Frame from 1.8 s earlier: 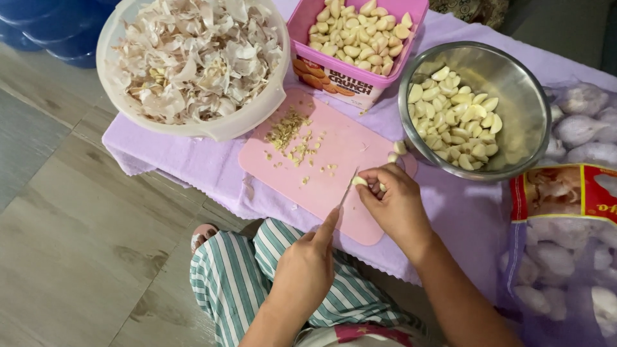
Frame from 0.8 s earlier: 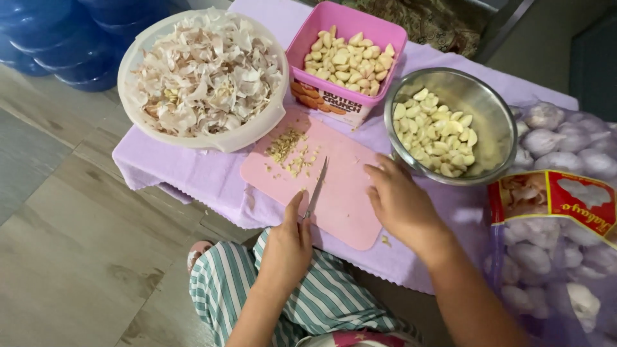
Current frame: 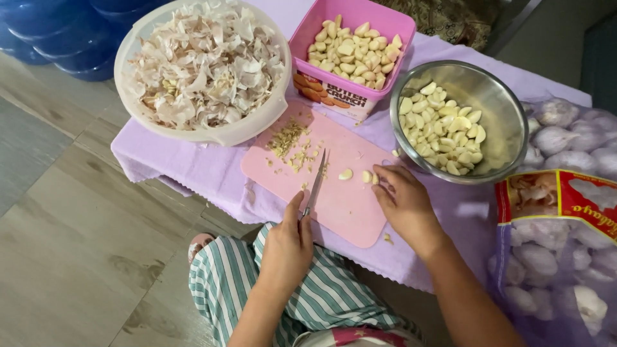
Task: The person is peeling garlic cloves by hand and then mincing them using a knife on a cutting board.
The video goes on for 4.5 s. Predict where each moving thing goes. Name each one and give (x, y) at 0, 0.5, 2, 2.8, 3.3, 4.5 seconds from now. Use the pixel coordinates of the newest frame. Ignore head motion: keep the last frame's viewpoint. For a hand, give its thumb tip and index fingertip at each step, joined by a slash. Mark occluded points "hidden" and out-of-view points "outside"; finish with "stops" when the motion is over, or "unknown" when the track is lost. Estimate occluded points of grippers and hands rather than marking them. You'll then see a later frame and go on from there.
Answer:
small kitchen knife: (313, 190) (314, 190) (325, 191) (325, 191) (330, 189) (334, 190)
peeled garlic clove: (375, 178) (373, 193) (358, 184) (357, 183) (357, 182) (365, 177)
left hand: (308, 220)/(302, 193) (308, 220)/(303, 196) (311, 234)/(315, 203) (311, 248)/(317, 205) (315, 250)/(321, 202) (318, 233)/(325, 202)
right hand: (376, 186)/(373, 167) (369, 196)/(368, 191) (341, 184)/(338, 175) (339, 181)/(339, 173) (338, 181)/(339, 173) (349, 179)/(348, 172)

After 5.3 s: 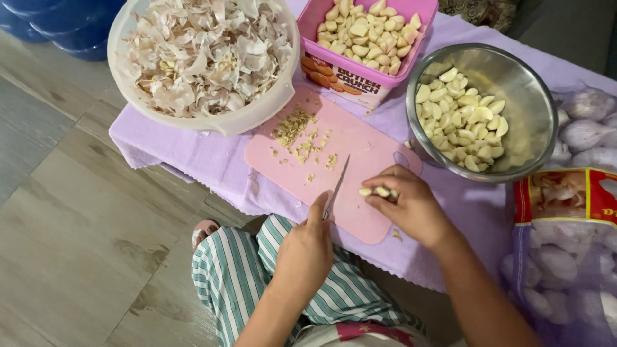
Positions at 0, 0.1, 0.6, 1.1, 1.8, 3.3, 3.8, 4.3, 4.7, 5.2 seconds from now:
small kitchen knife: (336, 191) (337, 193) (346, 195) (335, 181) (321, 164) stops
handful of peeled garlic cloves: hidden hidden hidden hidden hidden hidden hidden (473, 110) (476, 111) (506, 113)
left hand: (324, 226)/(324, 195) (325, 230)/(325, 198) (327, 239)/(335, 207) (325, 223)/(332, 194) (316, 197)/(307, 170) (320, 201)/(312, 175) (319, 202)/(312, 177) stops
right hand: (368, 200)/(364, 185) (364, 194)/(362, 183) (360, 190)/(360, 179) (370, 185)/(367, 177) (445, 19)/(444, 46) (432, 131)/(452, 94) (438, 127)/(454, 96) (442, 124)/(449, 99) (448, 127)/(452, 93) (474, 97)/(481, 80)

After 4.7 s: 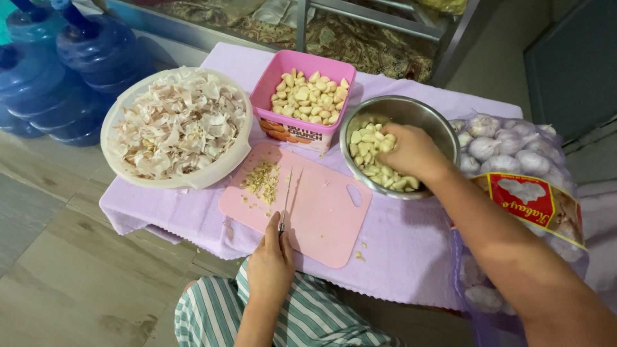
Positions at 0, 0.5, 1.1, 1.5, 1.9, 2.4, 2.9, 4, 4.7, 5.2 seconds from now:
small kitchen knife: (285, 203) (284, 204) (284, 204) (285, 204) (285, 205) (286, 206) (284, 206) (291, 229) (292, 225) (278, 222)
handful of peeled garlic cloves: (388, 144) (406, 142) (309, 198) (319, 198) (323, 196) (318, 191) stops
peeled garlic clove: hidden hidden hidden hidden hidden hidden (327, 204) (302, 212) (303, 211) (345, 204)
left hand: (286, 236)/(278, 216) (286, 237)/(278, 218) (288, 236)/(282, 216) (288, 236)/(282, 216) (288, 234)/(283, 217) (289, 235)/(283, 215) (288, 236)/(283, 215) (287, 269)/(286, 241) (282, 263)/(287, 235) (277, 252)/(274, 225)
right hand: (377, 158)/(377, 133) (389, 133)/(391, 121) (301, 197)/(296, 178) (313, 205)/(315, 189) (330, 221)/(326, 174) (336, 197)/(333, 178) (329, 210)/(329, 188) (304, 211)/(300, 207) (303, 212)/(301, 208) (327, 208)/(323, 199)

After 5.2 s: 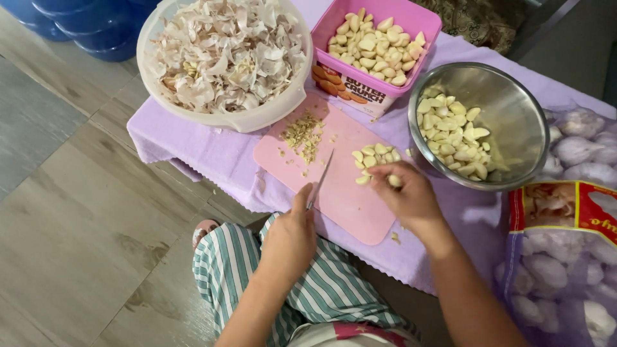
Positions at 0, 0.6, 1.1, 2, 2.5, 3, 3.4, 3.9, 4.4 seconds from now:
small kitchen knife: (318, 186) (335, 192) (333, 187) (323, 189) (325, 186) (327, 182) (316, 184) (317, 189) (325, 190)
peeled garlic clove: hidden hidden hidden (355, 153) (339, 166) (339, 166) (381, 74) hidden hidden
left hand: (312, 218)/(312, 188) (317, 233)/(323, 206) (314, 223)/(323, 198) (314, 221)/(313, 192) (307, 229)/(315, 197) (310, 234)/(319, 193) (305, 218)/(307, 188) (307, 220)/(307, 189) (310, 224)/(317, 197)
right hand: (373, 181)/(370, 170) (350, 180)/(347, 176) (347, 183)/(349, 177) (356, 156)/(357, 150) (338, 168)/(338, 162) (339, 167)/(340, 163) (365, 92)/(365, 79) (366, 167)/(348, 171) (341, 173)/(340, 168)

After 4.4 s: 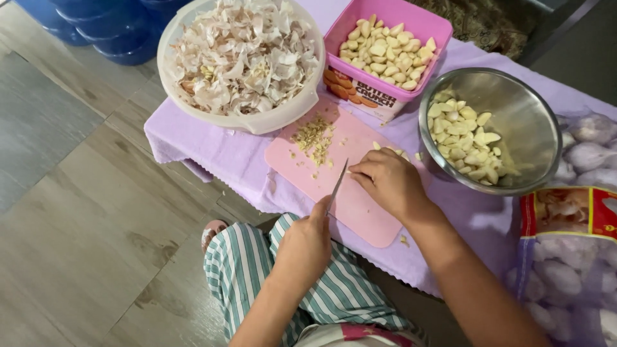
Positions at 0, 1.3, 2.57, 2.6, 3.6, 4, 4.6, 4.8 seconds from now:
small kitchen knife: (335, 191) (336, 188) (339, 184) (341, 181) (331, 184) (333, 181) (340, 181) (342, 179)
peeled garlic clove: hidden hidden hidden hidden hidden (369, 160) (357, 160) (357, 160)
right hand: (351, 174)/(351, 170) (353, 163)/(352, 160) (353, 169)/(353, 165) (354, 168)/(352, 165) (379, 166)/(374, 167) (371, 159)/(370, 153) (355, 164)/(355, 156) (355, 165)/(354, 156)

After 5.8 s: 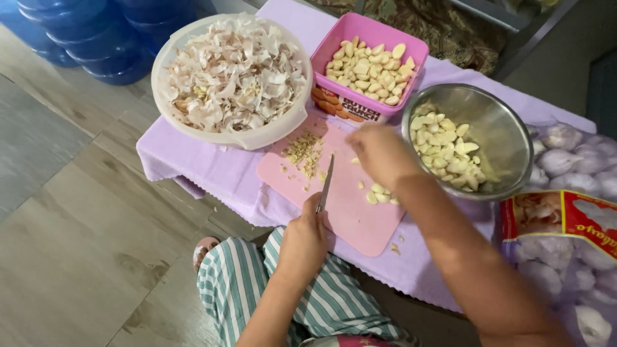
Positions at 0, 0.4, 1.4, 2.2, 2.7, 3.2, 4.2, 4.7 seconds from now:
peeled garlic clove: hidden hidden hidden (363, 153) (356, 156) (344, 171) hidden hidden
right hand: (354, 147)/(351, 149) (347, 166)/(342, 160) (345, 175)/(341, 167) (362, 194)/(347, 188) (357, 158)/(352, 149) (345, 173)/(342, 164) (392, 34)/(413, 15) (369, 167)/(364, 162)

